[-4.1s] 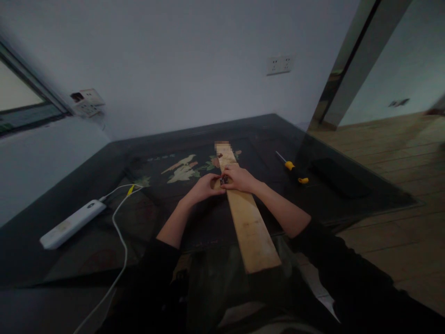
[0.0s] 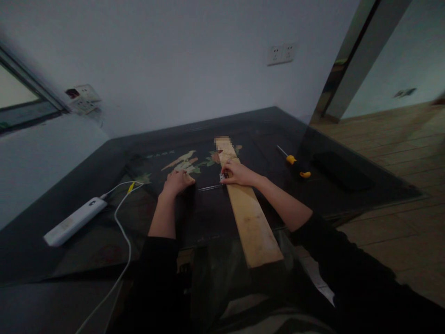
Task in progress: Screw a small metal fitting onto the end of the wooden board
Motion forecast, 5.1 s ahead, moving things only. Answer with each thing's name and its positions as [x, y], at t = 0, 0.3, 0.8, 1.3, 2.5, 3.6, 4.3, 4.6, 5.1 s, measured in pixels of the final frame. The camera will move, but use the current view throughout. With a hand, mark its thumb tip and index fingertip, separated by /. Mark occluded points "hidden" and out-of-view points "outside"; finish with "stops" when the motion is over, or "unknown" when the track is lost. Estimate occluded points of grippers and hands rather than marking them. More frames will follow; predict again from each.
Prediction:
long wooden board: [241, 197] [241, 197] [241, 197] [241, 197] [241, 197] [241, 197] [244, 192] [245, 191] [247, 191]
small wooden block: [189, 180] [182, 181] [171, 184] stops
small metal fitting: [222, 177] [223, 177] [222, 177] [223, 178] [224, 179] [226, 179] [228, 174] [230, 172] [232, 173]
left hand: [194, 181]/[187, 173] [184, 177]/[174, 172] [222, 175]/[220, 172] [228, 175]/[223, 171] [227, 176]/[222, 171] [227, 176]/[221, 170] [229, 171]/[225, 164] [230, 169]/[227, 162] [233, 169]/[230, 162]
right hand: [221, 183]/[222, 175] [221, 183]/[222, 175] [221, 184]/[222, 175] [223, 184]/[223, 175] [228, 182]/[227, 174] [227, 172]/[231, 168] [234, 166]/[238, 160] [235, 165]/[239, 160] [236, 162]/[239, 159]

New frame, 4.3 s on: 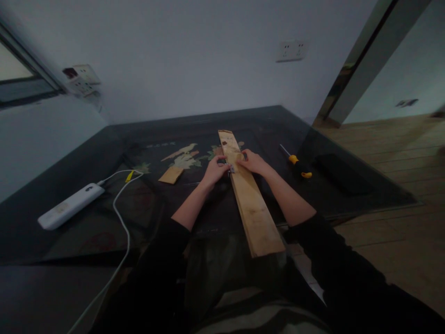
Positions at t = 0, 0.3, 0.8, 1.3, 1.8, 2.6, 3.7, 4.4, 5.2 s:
left hand: [232, 166]/[228, 158] [234, 164]/[231, 156] [236, 164]/[233, 157] [235, 165]/[233, 158] [234, 166]/[232, 161] [222, 170]/[223, 161] [225, 160]/[219, 161] [235, 167]/[229, 164] [227, 171]/[223, 167]
right hand: [237, 161]/[241, 156] [238, 160]/[242, 155] [239, 157]/[242, 155] [239, 159]/[243, 155] [239, 160]/[243, 155] [233, 173]/[225, 159] [232, 173]/[228, 161] [243, 158]/[249, 154] [237, 166]/[235, 160]

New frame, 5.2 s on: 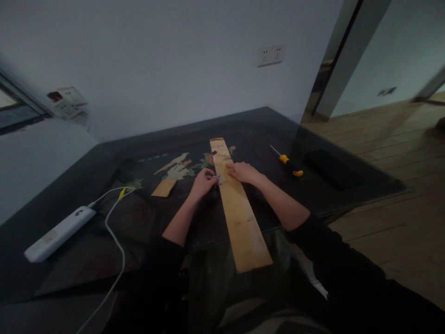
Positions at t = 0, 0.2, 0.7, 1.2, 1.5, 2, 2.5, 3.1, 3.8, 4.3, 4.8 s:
yellow and black screwdriver: [287, 161] [287, 161] [286, 161] [285, 160] [261, 141] [248, 144] [244, 148] [220, 146] [215, 148] stops
right hand: [228, 173]/[226, 166] [228, 173]/[226, 166] [272, 163]/[273, 150] [284, 164]/[281, 151] [262, 146]/[268, 133] [250, 133]/[256, 126] [245, 136]/[250, 128] [215, 138]/[214, 128] [201, 145]/[211, 135] [198, 141]/[212, 135] [203, 142]/[206, 137]

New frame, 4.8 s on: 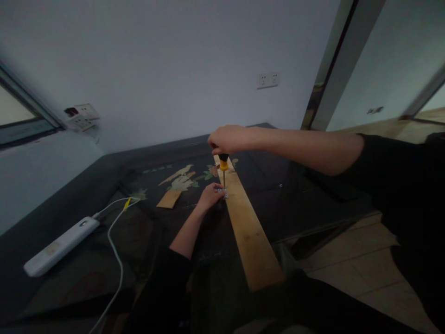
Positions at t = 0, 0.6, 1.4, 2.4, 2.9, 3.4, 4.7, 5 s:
small metal fitting: [225, 194] [225, 194] [224, 193] [225, 192] [224, 192] [224, 192] [218, 180] [218, 182]
yellow and black screwdriver: [223, 161] [222, 162] [221, 161] [223, 160] [222, 159] [232, 145] [282, 162] [282, 169]
left hand: [226, 193]/[223, 190] [226, 192]/[224, 190] [226, 191]/[225, 189] [226, 190]/[225, 188] [225, 188]/[225, 186] [225, 187]/[224, 185] [220, 178]/[220, 175] [222, 179]/[220, 178]
right hand: [215, 155]/[216, 151] [211, 157]/[218, 152] [215, 163]/[214, 156] [211, 157]/[218, 151] [219, 157]/[215, 154] [231, 143]/[226, 138] [285, 163]/[288, 162] [284, 172]/[280, 169]

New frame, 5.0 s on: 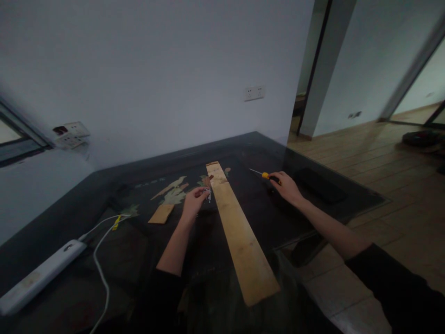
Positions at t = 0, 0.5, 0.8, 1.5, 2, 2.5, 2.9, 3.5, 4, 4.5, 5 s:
small metal fitting: [208, 194] [211, 195] [214, 197] [215, 199] [218, 199] [217, 199] [216, 197] [217, 199] [220, 200] stops
left hand: [211, 192]/[210, 190] [212, 194]/[212, 191] [214, 195]/[212, 190] [216, 195]/[213, 192] [220, 196]/[214, 193] [220, 197]/[216, 195] stops
right hand: [271, 180]/[268, 178] [266, 188]/[267, 176] [227, 186]/[224, 182] [219, 185]/[217, 182] [218, 192]/[214, 192] [218, 202]/[216, 197] [218, 203]/[218, 197] [218, 204]/[218, 201] [218, 186]/[221, 190] [217, 197]/[217, 199] [218, 190]/[220, 196]

